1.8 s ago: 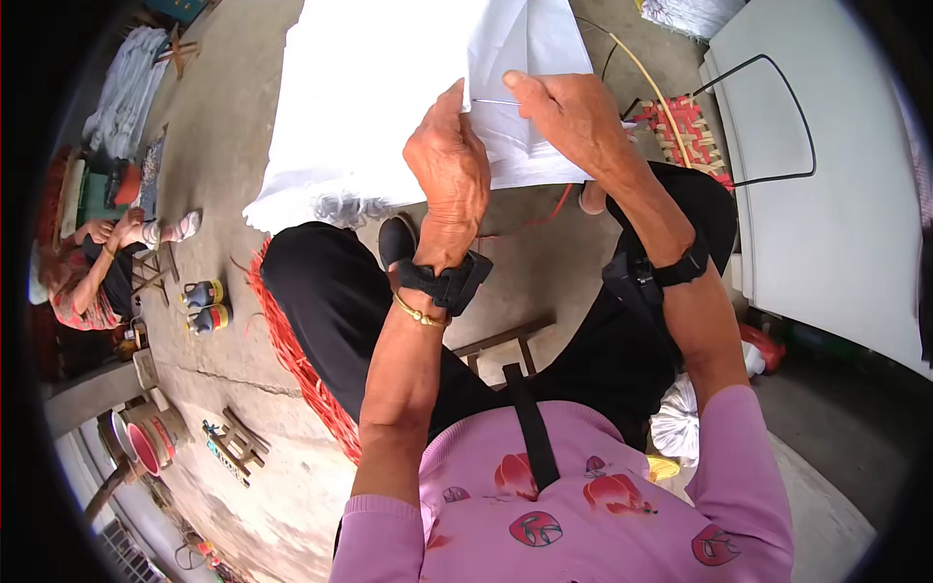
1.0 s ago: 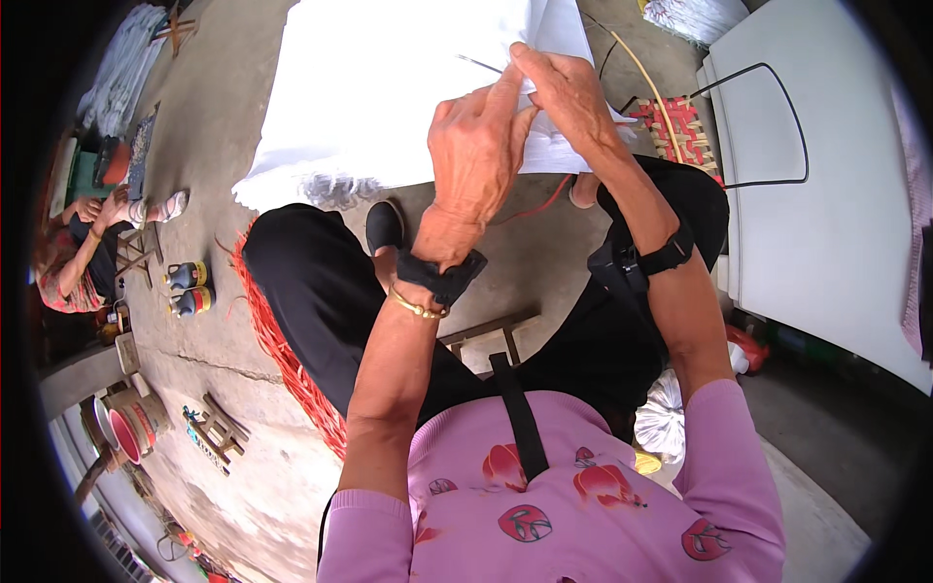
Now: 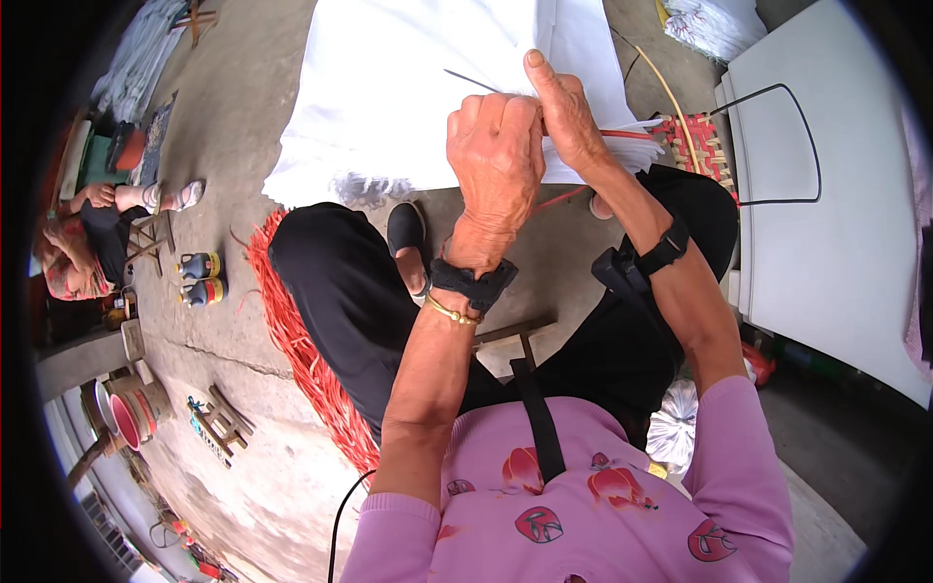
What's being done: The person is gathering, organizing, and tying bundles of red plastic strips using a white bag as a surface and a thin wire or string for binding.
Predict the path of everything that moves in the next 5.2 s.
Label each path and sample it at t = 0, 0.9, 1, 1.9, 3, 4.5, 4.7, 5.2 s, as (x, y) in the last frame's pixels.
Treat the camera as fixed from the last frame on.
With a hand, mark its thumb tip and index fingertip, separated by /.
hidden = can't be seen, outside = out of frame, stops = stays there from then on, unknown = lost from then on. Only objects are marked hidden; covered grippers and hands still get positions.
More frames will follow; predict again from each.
white woven bag: (466, 58) (433, 56) (426, 64) (430, 63) (450, 51) (462, 54) (469, 52) (467, 66)
thin metal needle: (474, 82) (451, 70) (453, 83) (435, 108) (420, 76) (439, 77) (446, 66) hidden
single red plastic strip: (624, 134) (624, 137) (626, 137) (614, 124) (620, 136) (628, 132) (636, 133) (631, 105)
left hand: (532, 122)/(529, 108) (433, 122)/(418, 91) (391, 129)/(383, 112) (377, 137)/(375, 114) (465, 110)/(443, 85) (463, 129)/(438, 97) (461, 113)/(443, 97) (432, 129)/(421, 112)
right hand: (520, 59)/(537, 115) (482, 73)/(501, 98) (482, 83)/(516, 102) (454, 96)/(507, 107) (458, 71)/(490, 110) (469, 76)/(508, 95) (482, 69)/(528, 87) (498, 102)/(538, 98)

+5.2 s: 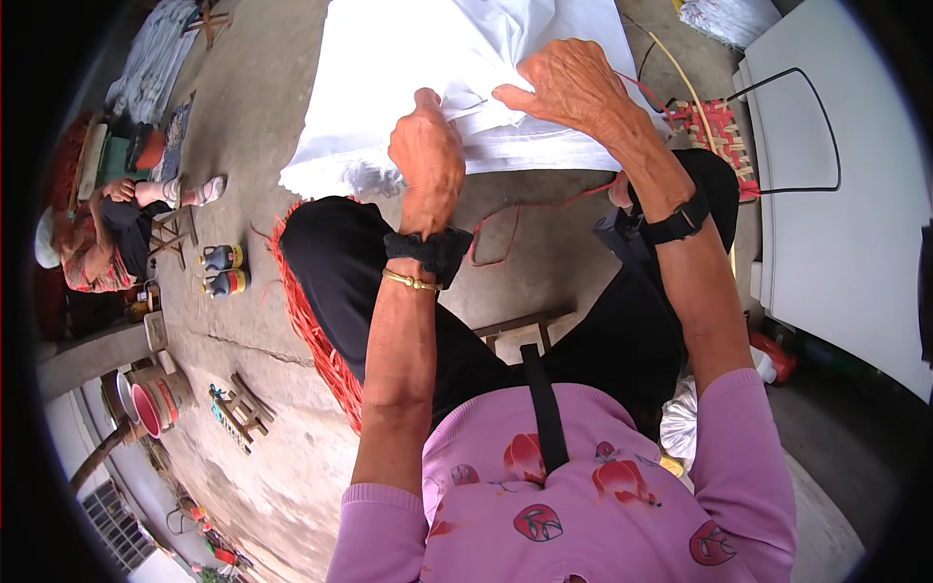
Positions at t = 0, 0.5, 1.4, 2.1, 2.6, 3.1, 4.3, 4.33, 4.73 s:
white woven bag: (474, 55) (484, 29) (445, 23) (463, 33) (442, 27) (440, 7) outside outside outside
thin metal needle: hidden hidden (474, 95) (480, 75) hidden hidden hidden hidden hidden
single red plastic strip: (639, 87) (627, 106) (535, 38) (545, 31) (492, 142) (557, 165) (504, 135) (505, 101) hidden
long bamboo stick: (694, 96) (694, 96) (694, 96) (694, 96) (694, 96) (694, 96) (719, 91) (711, 60) (715, 70)
left hand: (443, 118)/(432, 102) (477, 91)/(487, 66) (429, 41)/(443, 44) (451, 62)/(471, 64) (421, 60)/(434, 55) (403, 55)/(411, 50) (382, 38)/(407, 41) (379, 37)/(402, 42) (404, 53)/(417, 53)
right hand: (505, 89)/(545, 84) (486, 55)/(498, 40) (483, 106)/(489, 115) (501, 67)/(484, 83) (590, 276)/(597, 319) (730, 330)/(719, 335) (831, 286)/(834, 302) (829, 252)/(832, 270) outside

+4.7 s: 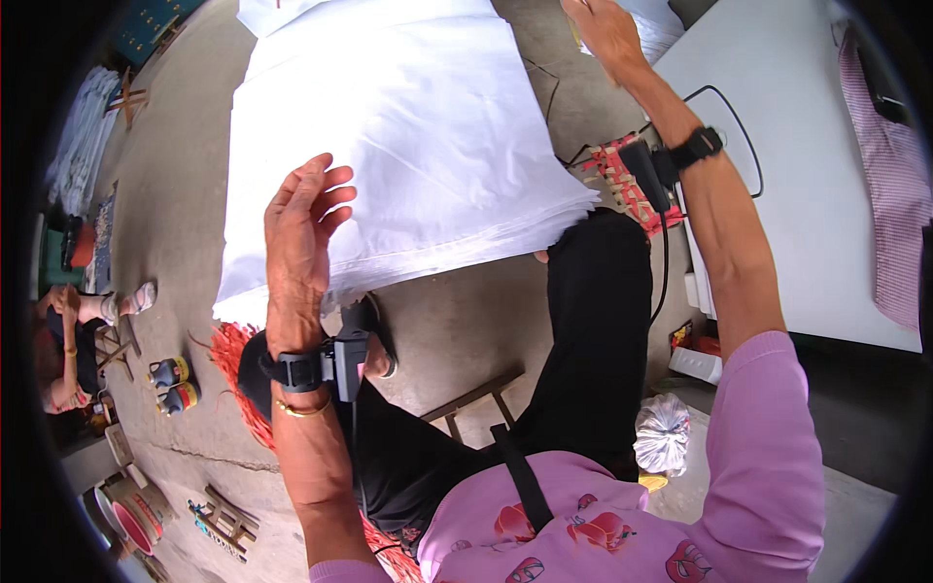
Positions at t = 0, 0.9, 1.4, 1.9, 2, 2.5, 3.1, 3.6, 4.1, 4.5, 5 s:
left hand: (315, 165)/(328, 159) (268, 449)/(272, 440) (358, 444)/(348, 448) (373, 436)/(351, 444) (380, 431)/(356, 439) (376, 434)/(358, 443) (372, 432)/(350, 440) (369, 426)/(354, 439) (365, 428)/(358, 442) (371, 436)/(361, 447) (369, 428)/(355, 440)
right hand: (571, 10)/(587, 16) (694, 179)/(692, 171) (616, 163)/(621, 153) (615, 159)/(625, 151) (614, 159)/(624, 151) (616, 161)/(625, 152) (618, 161)/(626, 151) (612, 165)/(621, 156) (616, 170)/(625, 160) stops

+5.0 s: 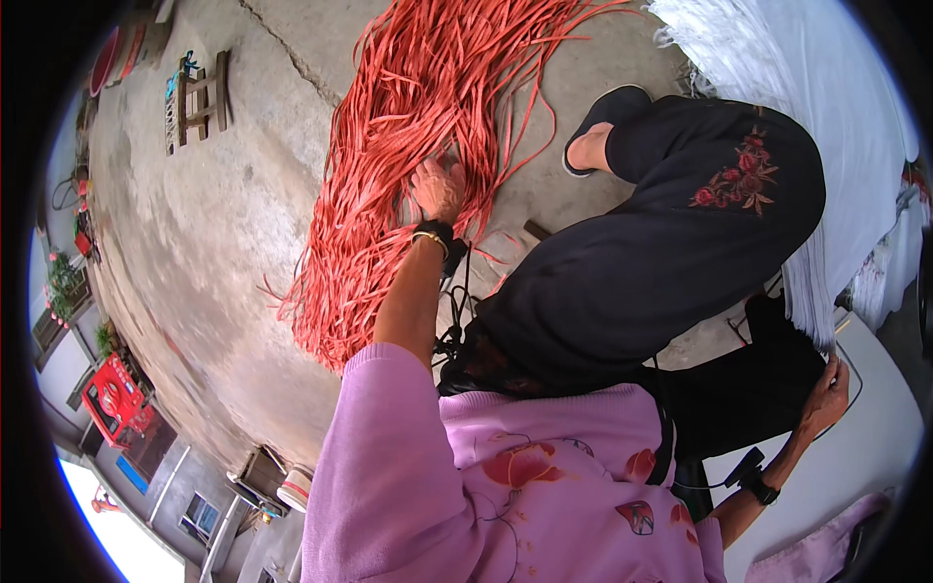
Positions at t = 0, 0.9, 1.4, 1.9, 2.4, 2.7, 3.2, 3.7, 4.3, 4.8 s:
bunch of red plastic strips: hidden hidden hidden (480, 158) (492, 157) (494, 159) (476, 156) (472, 147) (463, 132) (467, 130)
left hand: (459, 168)/(432, 159) (455, 154)/(449, 151) (452, 151)/(443, 147) (443, 141)/(435, 138) (522, 168)/(487, 160) (505, 171)/(489, 165) (492, 162)/(485, 170) (483, 153)/(474, 164) (484, 142)/(472, 147) (489, 135)/(472, 142)
right hand: (834, 359)/(836, 360) (833, 361)/(836, 362) (833, 361)/(834, 362) (833, 363)/(834, 365) (833, 362)/(834, 365) (832, 364)/(833, 366) (834, 362)/(835, 364) (846, 359)/(846, 346) (810, 210)/(803, 203) (758, 205)/(756, 196)

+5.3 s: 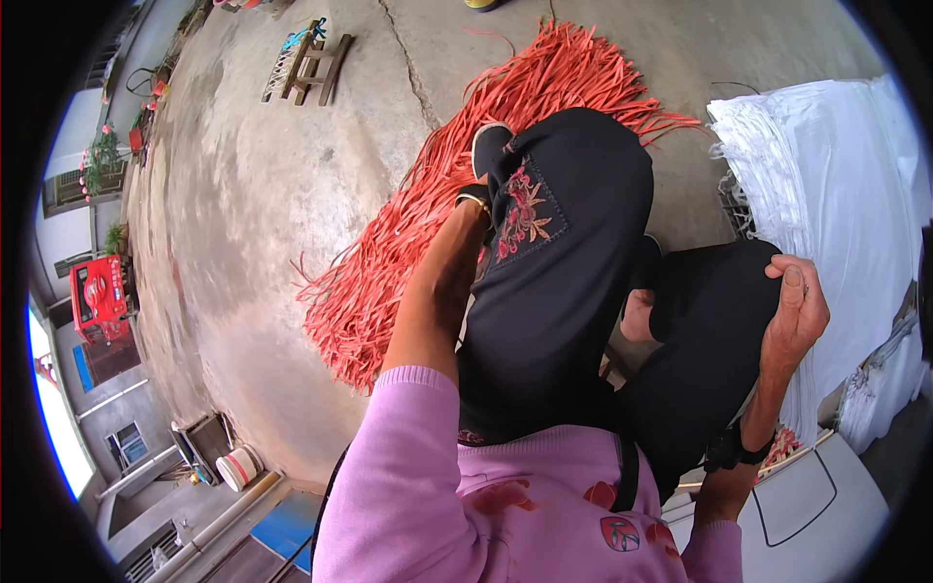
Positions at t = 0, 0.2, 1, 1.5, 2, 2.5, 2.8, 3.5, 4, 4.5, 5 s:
thin metal needle: hidden hidden hidden (817, 212) hidden hidden hidden (547, 132) (659, 142) (732, 158) (490, 55)
bunch of red plastic strips: (464, 172) (452, 152) (553, 131) (522, 117) (527, 118) (523, 118) (527, 121) (505, 100) (518, 128) (394, 111) (452, 59)
left hand: (529, 170)/(517, 168) (517, 163)/(506, 162) (548, 153)/(538, 156) (513, 128)/(507, 131) (483, 162)/(490, 136) (465, 179)/(465, 158) (459, 190)/(457, 173) (498, 123)/(493, 125) (507, 137)/(493, 149) (398, 115)/(400, 125) (472, 65)/(470, 87)
right hand: (792, 264)/(779, 261) (785, 255)/(778, 252) (540, 211)/(542, 211) (804, 230)/(817, 235) (660, 543)/(658, 545) outside outside (548, 150)/(559, 162) (586, 68)/(585, 61) (687, 110)/(684, 115) (469, 71)/(494, 100)

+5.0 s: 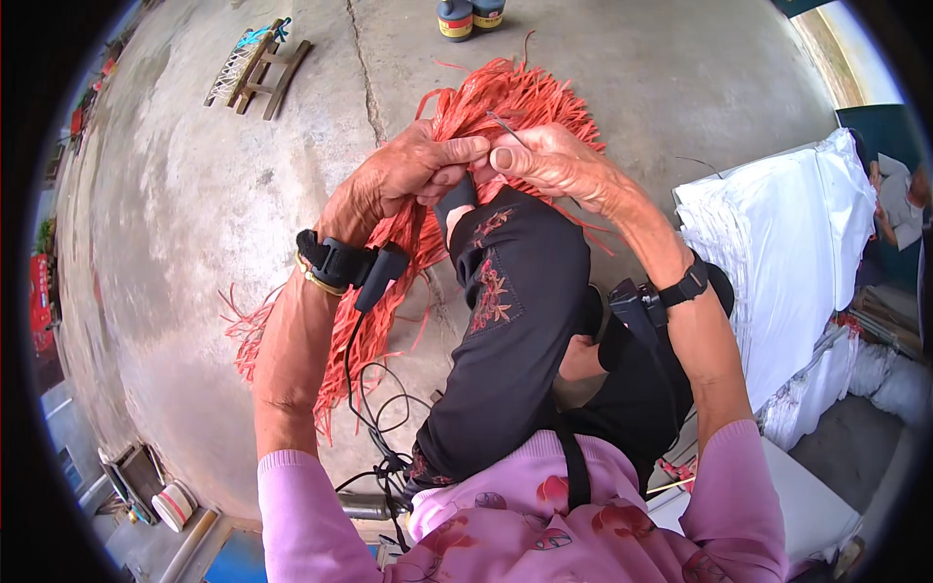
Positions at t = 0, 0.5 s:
bunch of red plastic strips: (464, 124) (529, 162)
left hand: (482, 135)/(473, 158) (558, 213)/(541, 224)
right hand: (495, 154)/(491, 173) (546, 119)/(501, 80)

